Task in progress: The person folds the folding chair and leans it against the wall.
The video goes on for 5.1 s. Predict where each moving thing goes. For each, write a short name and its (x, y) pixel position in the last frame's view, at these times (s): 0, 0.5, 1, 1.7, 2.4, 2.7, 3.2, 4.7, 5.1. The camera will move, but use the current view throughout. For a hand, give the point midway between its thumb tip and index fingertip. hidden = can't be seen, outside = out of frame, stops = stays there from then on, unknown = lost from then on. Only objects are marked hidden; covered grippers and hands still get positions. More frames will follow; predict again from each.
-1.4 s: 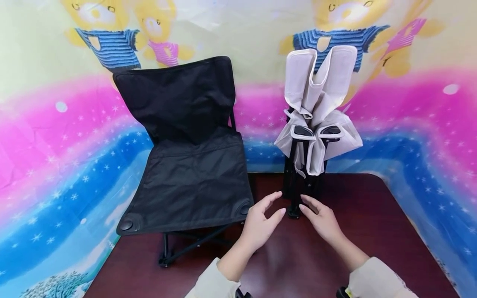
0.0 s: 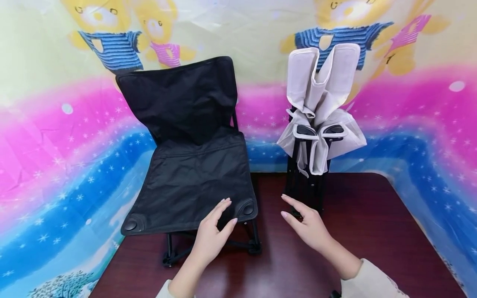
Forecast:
left hand: (236, 211) (216, 215) (198, 218) (177, 225) (163, 226) (160, 226) (148, 226) (132, 227) (133, 226)
right hand: (285, 206) (277, 208) (269, 208) (259, 211) (253, 215) (252, 216) (249, 218) (252, 214) (252, 214)

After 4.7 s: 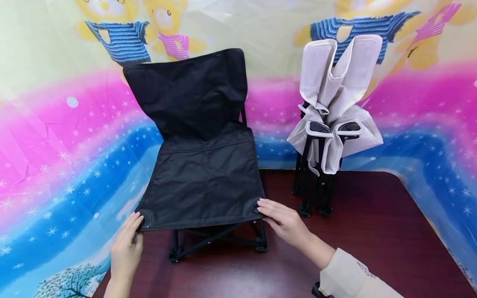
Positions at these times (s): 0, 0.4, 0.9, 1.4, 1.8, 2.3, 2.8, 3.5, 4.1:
black folding chair: (204, 151) (205, 152) (206, 152) (206, 153) (207, 154) (208, 156) (210, 157) (211, 159) (213, 160)
left hand: (140, 223) (140, 223) (141, 221) (141, 221) (142, 220) (143, 219) (144, 217) (147, 215) (151, 212)

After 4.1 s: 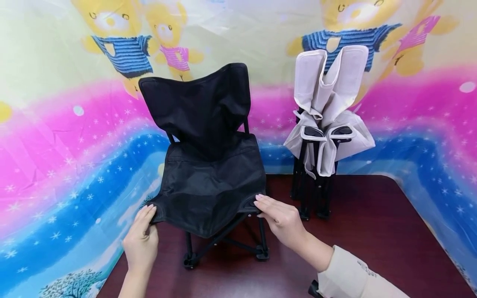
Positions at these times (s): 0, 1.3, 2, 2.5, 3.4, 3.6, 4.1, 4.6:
left hand: (152, 214) (163, 205) (166, 203) (170, 201) unknown

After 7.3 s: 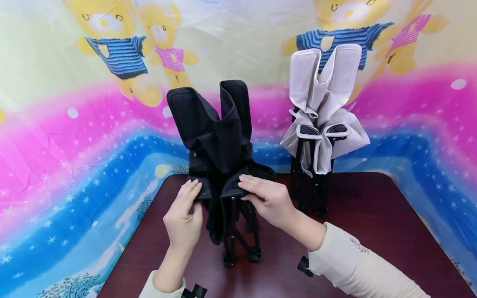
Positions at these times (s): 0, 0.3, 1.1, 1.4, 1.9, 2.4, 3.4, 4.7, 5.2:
left hand: (201, 189) (205, 188) (212, 185) (213, 185) (214, 186) (211, 190) (197, 197) (212, 224) (214, 228)
right hand: (241, 190) (241, 190) (240, 188) (241, 189) (243, 190) (245, 192) (260, 197) (263, 215) (264, 220)

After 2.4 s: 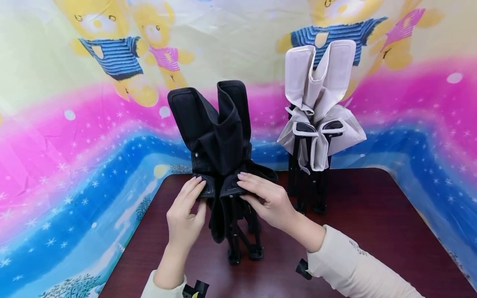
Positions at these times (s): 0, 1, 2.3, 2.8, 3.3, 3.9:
left hand: (207, 189) (194, 197) (209, 223) (212, 227) (217, 232) (224, 236)
right hand: (241, 191) (256, 196) (260, 213) (261, 218) (263, 223) (262, 226)

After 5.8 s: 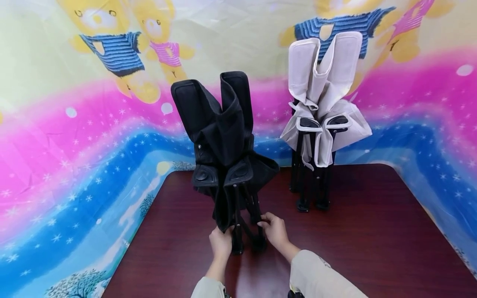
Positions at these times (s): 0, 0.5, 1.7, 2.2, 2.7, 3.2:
black folding chair: (225, 160) (227, 152) (229, 137) (230, 133) (231, 131) (230, 129)
left hand: (234, 227) (236, 217) (237, 198) (237, 192) (237, 186) (236, 184)
right hand: (261, 221) (264, 212) (263, 194) (262, 189) (260, 186) (260, 185)

